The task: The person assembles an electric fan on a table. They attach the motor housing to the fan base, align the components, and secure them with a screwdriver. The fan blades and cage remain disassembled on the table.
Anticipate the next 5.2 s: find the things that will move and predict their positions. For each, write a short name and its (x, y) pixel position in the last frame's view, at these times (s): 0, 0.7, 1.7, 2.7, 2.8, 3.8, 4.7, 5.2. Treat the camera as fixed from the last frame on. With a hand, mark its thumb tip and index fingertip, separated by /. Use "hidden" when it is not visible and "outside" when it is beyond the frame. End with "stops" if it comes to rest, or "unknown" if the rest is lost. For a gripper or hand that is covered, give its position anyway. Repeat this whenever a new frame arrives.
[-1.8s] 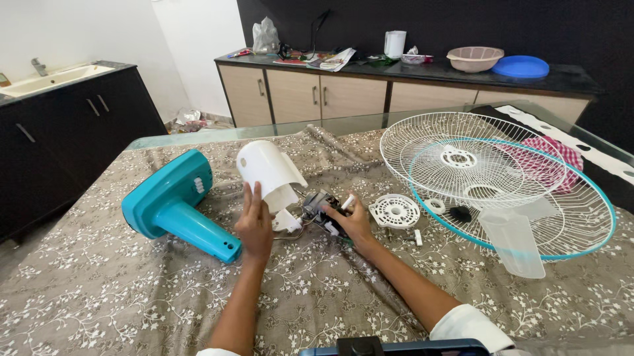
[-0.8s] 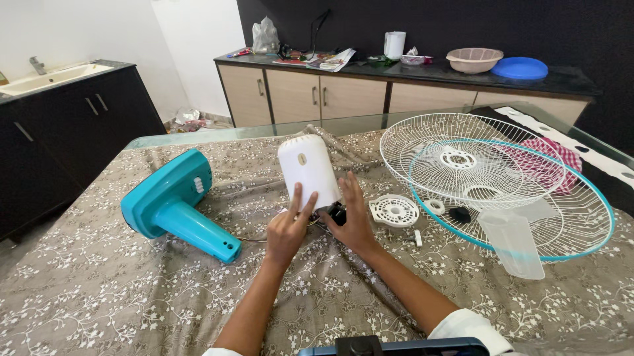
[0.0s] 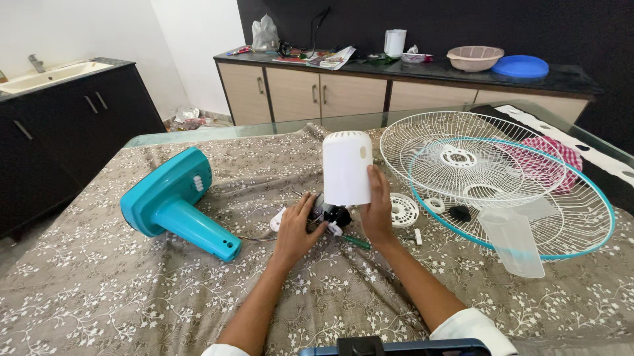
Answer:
white plastic motor housing: (348, 168) (341, 168) (354, 171) (359, 177) (359, 175) stops
fan motor assembly with white bracket: (330, 213) (330, 214) (330, 212) (329, 212) (328, 212) (320, 207) (316, 184) (316, 183)
teal fan base with black underside: (173, 199) (173, 199) (173, 199) (173, 199) (173, 199) (175, 199) (210, 203) (213, 205)
left hand: (327, 223)/(311, 194) (320, 214)/(305, 186) (311, 208)/(301, 200) (339, 237)/(305, 204) (339, 236)/(305, 202) (183, 211)/(183, 226) (228, 202)/(223, 212) (236, 201)/(218, 212)
right hand: (364, 188)/(369, 165) (362, 193)/(367, 167) (356, 192)/(392, 159) (354, 193)/(392, 167) (354, 192)/(393, 166) (322, 229)/(324, 186) (333, 194)/(331, 192) (307, 216)/(324, 199)

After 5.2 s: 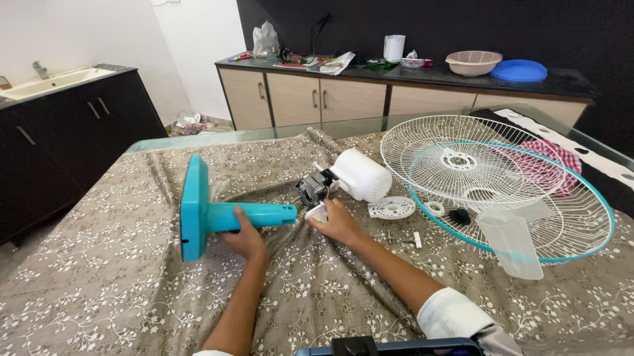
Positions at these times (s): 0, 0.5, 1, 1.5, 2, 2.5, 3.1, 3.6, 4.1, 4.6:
fan motor assembly with white bracket: (316, 188) (309, 177) (306, 171) (304, 166) stops
teal fan base with black underside: (213, 211) (212, 202) (245, 200) (291, 213) stops
green-handled screwdriver: (354, 246) (354, 246) (354, 246) (354, 246) (363, 233) (371, 222) (358, 231) (354, 233) (350, 237) (350, 238)
left hand: (237, 206)/(218, 218) (260, 207)/(233, 208) (282, 216)/(265, 200) (272, 214)/(265, 193) (252, 216)/(247, 202) (227, 209)/(238, 199) (260, 215)/(259, 195) (259, 216)/(259, 196) (263, 223)/(264, 208) (262, 223)/(263, 209)
right hand: (307, 221)/(324, 204) (308, 205)/(318, 187) (316, 183)/(316, 178) (329, 205)/(338, 185) (329, 228)/(337, 205) (367, 234)/(372, 230) (356, 235)/(359, 229) (357, 237)/(356, 234) (351, 242)/(354, 228) (352, 245)/(354, 235)

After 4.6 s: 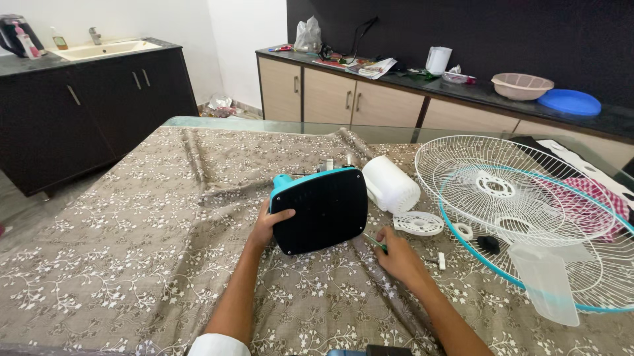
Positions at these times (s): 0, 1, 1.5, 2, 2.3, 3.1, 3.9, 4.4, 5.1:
right hand: (376, 251)/(379, 241) (376, 248)/(380, 237) (374, 246)/(380, 237) (378, 242)/(381, 238) (378, 245)/(382, 239) (376, 244)/(379, 238) (375, 239)/(374, 244) stops

